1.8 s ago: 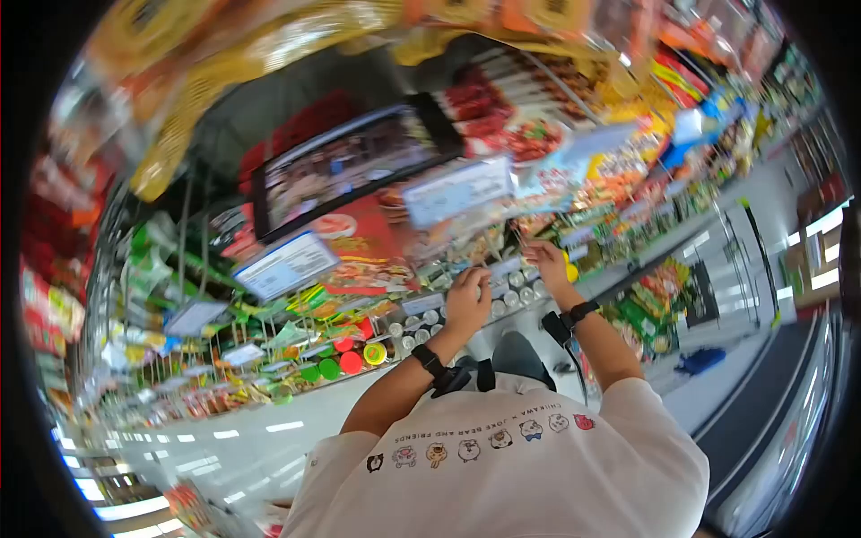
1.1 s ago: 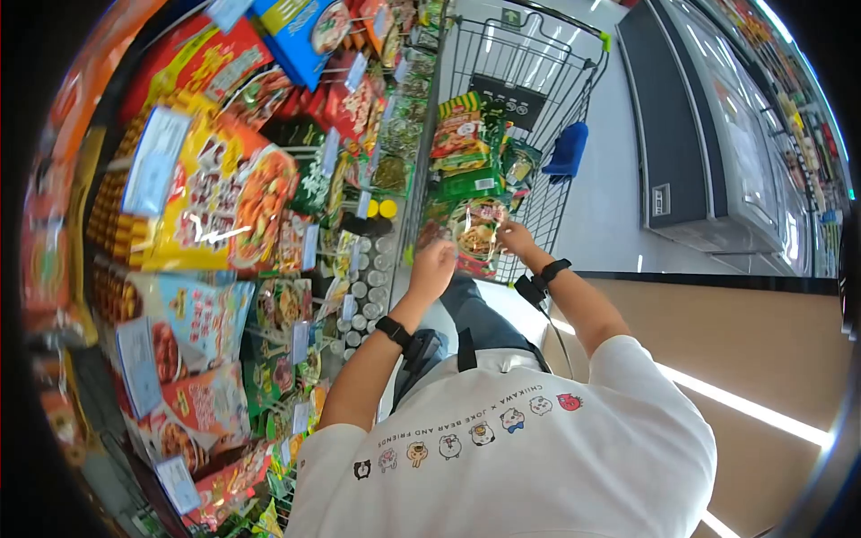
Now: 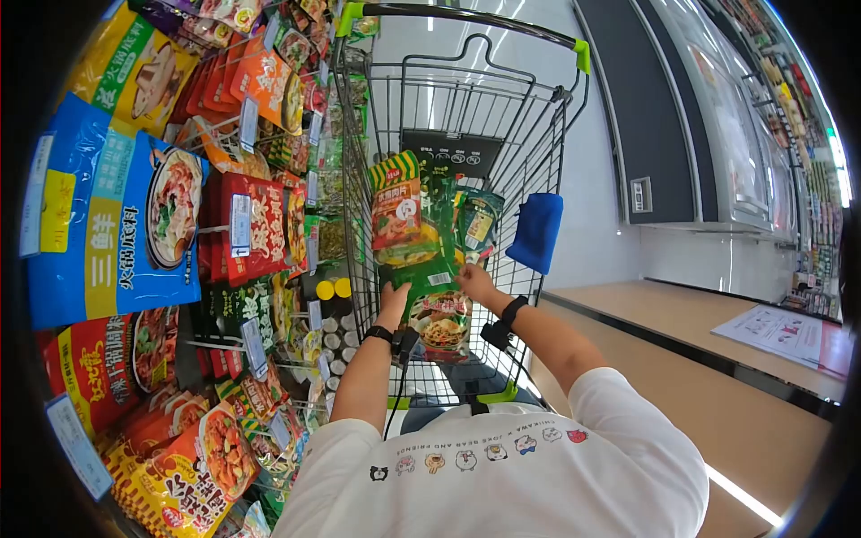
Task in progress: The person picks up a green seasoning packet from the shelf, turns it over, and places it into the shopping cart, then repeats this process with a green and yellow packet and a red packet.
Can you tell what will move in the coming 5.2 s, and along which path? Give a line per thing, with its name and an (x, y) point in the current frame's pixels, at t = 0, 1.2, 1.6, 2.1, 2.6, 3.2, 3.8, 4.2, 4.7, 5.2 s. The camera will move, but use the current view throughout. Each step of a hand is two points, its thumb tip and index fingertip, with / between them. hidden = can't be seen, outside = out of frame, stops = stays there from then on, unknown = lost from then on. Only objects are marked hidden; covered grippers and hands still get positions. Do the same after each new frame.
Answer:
dark green fish seasoning packet: (436, 222) (395, 518) outside outside outside outside outside outside outside outside
left hand: (407, 282)/(389, 282) (419, 496)/(423, 471) outside outside outside outside outside outside outside outside
right hand: (455, 276)/(462, 276) (439, 527)/(438, 528) outside outside unknown

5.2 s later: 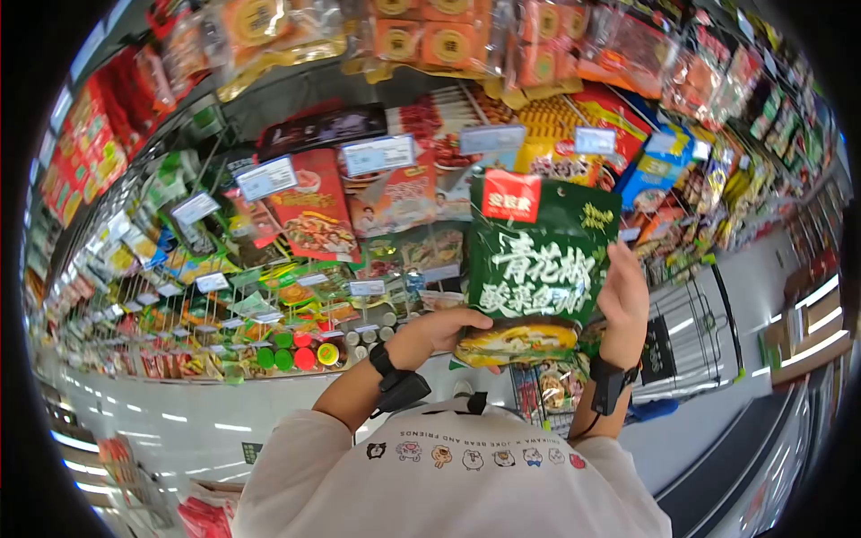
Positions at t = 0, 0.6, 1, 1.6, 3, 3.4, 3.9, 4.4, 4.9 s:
dark green fish seasoning packet: (535, 269) (484, 315) (469, 323) (445, 333) (418, 358) (397, 364) (399, 349) (423, 326) (422, 329)
left hand: (488, 319)/(510, 331) (511, 399)/(508, 410) (489, 419)/(486, 422) (478, 413)/(473, 420) (317, 255)/(317, 269) (316, 250)/(323, 262) (402, 332)/(396, 324) (416, 322)/(410, 315) (414, 324)/(408, 316)
right hand: (614, 247)/(604, 227) (521, 300)/(523, 298) (497, 318)/(500, 314) (469, 337)/(466, 327) (456, 358)/(452, 352) (437, 351)/(436, 348) (422, 342)/(418, 333) (337, 389)/(315, 379) (327, 387)/(306, 373)

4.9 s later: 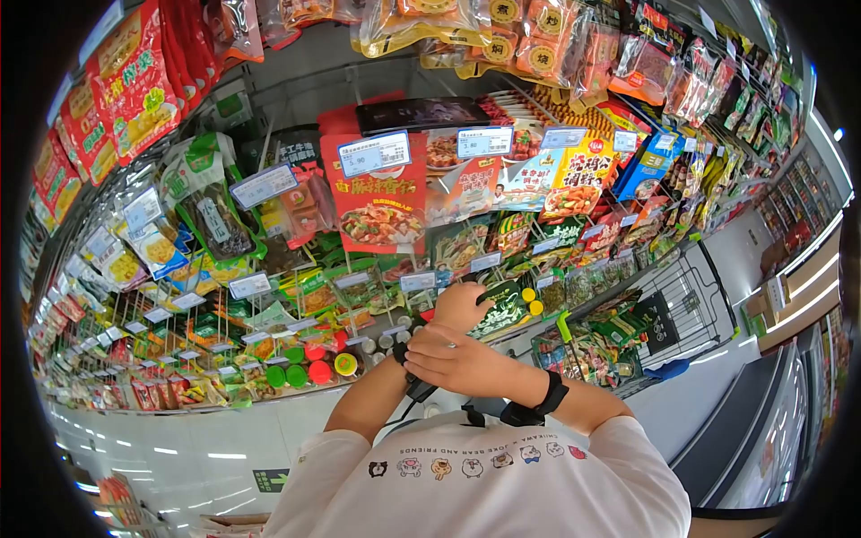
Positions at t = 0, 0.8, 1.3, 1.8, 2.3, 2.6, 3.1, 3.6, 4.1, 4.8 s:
dark green fish seasoning packet: (499, 308) (502, 307) (494, 307) (502, 321) (533, 324) (545, 326) (563, 323) (581, 313) (564, 295) (558, 292)
left hand: (492, 304)/(482, 298) (492, 301)/(480, 292) (496, 305)/(484, 294) (468, 239)/(475, 250) (399, 277)/(401, 279) (410, 286)/(415, 285) (533, 245)/(539, 243) (578, 282)/(567, 277) (560, 282)/(550, 284) (555, 287)/(541, 288)
right hand: (438, 373)/(415, 362) (442, 371)/(416, 364) (520, 302)/(543, 271) (536, 302)/(535, 298) (568, 302)/(567, 304) (578, 305)/(575, 304) (586, 305)/(585, 301) (606, 293)/(611, 280) (548, 383)/(546, 360) (550, 369)/(550, 356)

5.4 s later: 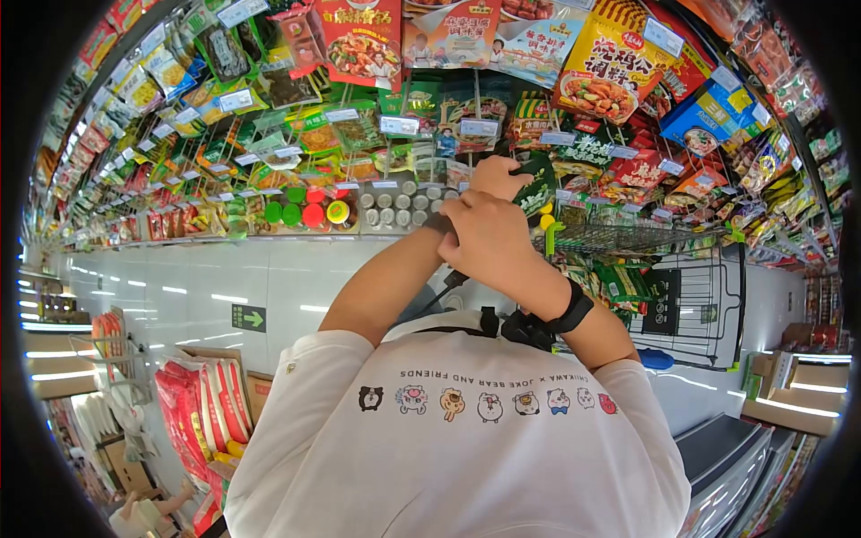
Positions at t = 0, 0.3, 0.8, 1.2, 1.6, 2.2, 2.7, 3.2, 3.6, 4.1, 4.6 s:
dark green fish seasoning packet: (535, 184) (535, 184) (540, 184) (524, 175) (528, 189) (538, 179) (548, 213) (538, 213) (591, 181) (561, 147) (526, 207)
left hand: (531, 178)/(519, 173) (530, 179)/(517, 174) (534, 171)/(513, 168) (531, 140)/(537, 151) (533, 156)/(542, 163) (542, 159)/(549, 165) (555, 199)/(543, 190) (564, 165)/(565, 148) (537, 158)/(535, 119) (509, 145)/(521, 124) (478, 202)/(496, 185)
right hand: (453, 234)/(455, 214) (455, 228)/(457, 212) (445, 245)/(447, 219) (464, 274)/(446, 262) (452, 273)/(433, 264) (468, 270)/(448, 244) (556, 227)/(567, 196) (580, 209)/(573, 219) (638, 217)/(615, 213) (615, 198)/(591, 193) (595, 235)/(584, 222)

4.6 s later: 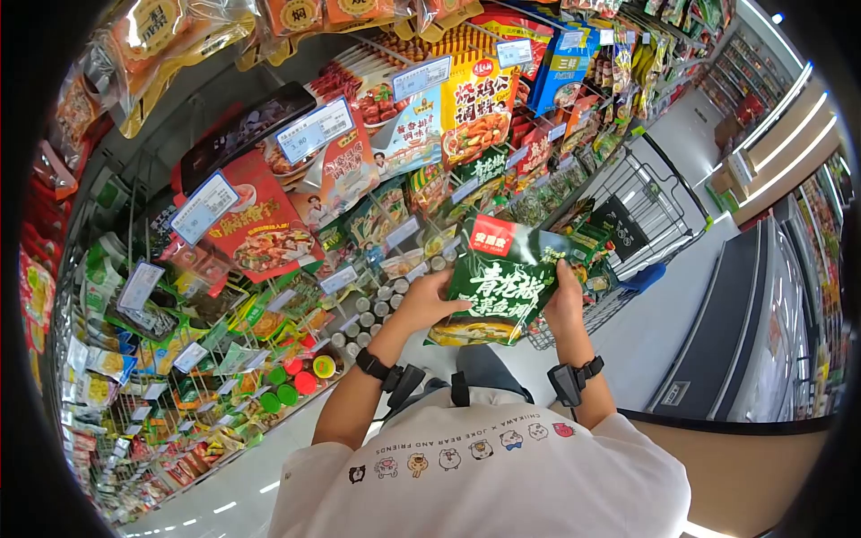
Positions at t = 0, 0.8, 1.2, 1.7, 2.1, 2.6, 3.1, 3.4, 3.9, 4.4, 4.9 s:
dark green fish seasoning packet: (500, 282) (486, 226) (505, 211) (506, 213) (501, 207) (486, 188) (481, 178) (474, 184) (473, 184) (465, 178) (474, 170)
left hand: (464, 307)/(464, 282) (459, 210)/(447, 223) (485, 210)/(475, 213) (494, 211)/(489, 222) (494, 196)/(496, 202) (483, 176)/(486, 179) (476, 172)/(477, 174) (459, 185)/(460, 185) (461, 176)/(463, 174) (454, 160)/(450, 163) (474, 184)/(475, 178)
right hand: (563, 262)/(548, 258) (518, 183)/(506, 182) (529, 167)/(522, 167) (535, 183)/(537, 187) (532, 177)/(532, 179) (519, 163)/(517, 164) (513, 155)/(513, 159) (509, 156)/(508, 157) (504, 172)/(504, 168) (486, 164)/(489, 156) (497, 164)/(490, 162)

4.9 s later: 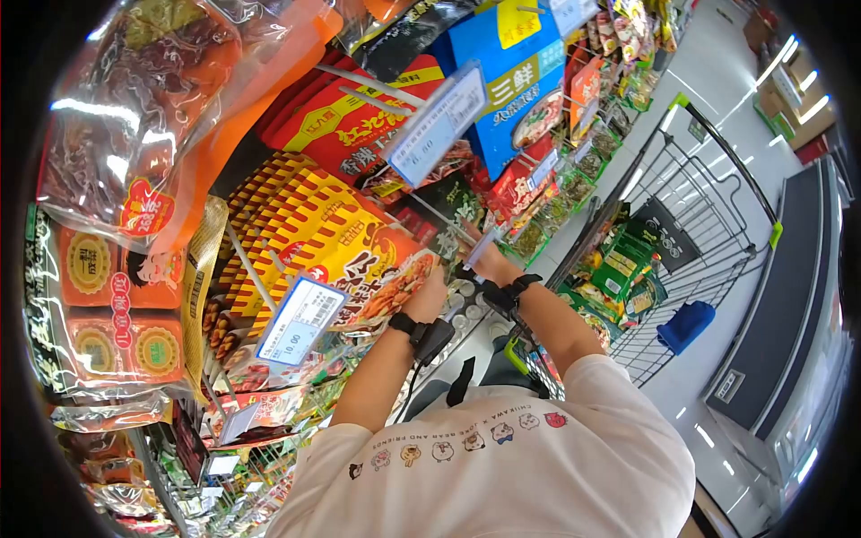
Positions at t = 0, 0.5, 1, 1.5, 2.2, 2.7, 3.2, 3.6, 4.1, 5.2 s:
teal scallion noodle sauce packet: (572, 349) (572, 349) (572, 349) (572, 349) (567, 366) (561, 359) (567, 354) (599, 363) (495, 457) (426, 485)
left hand: (440, 282)/(441, 268) (467, 286)/(469, 282) (511, 408)/(523, 391) (532, 400)/(531, 393) (558, 369)/(538, 344) (549, 354)/(533, 340) (547, 350)/(541, 349) (563, 369)/(561, 363) (414, 493)/(411, 490) (393, 514)/(395, 508)
right hand: (469, 230)/(463, 219) (524, 295)/(517, 288) (549, 401)/(556, 402) (537, 420)/(542, 417) (571, 389)/(575, 393) (572, 372)/(573, 375) (587, 374)/(585, 368) (623, 399)/(623, 392) (538, 500)/(530, 486) (453, 520)/(448, 513)

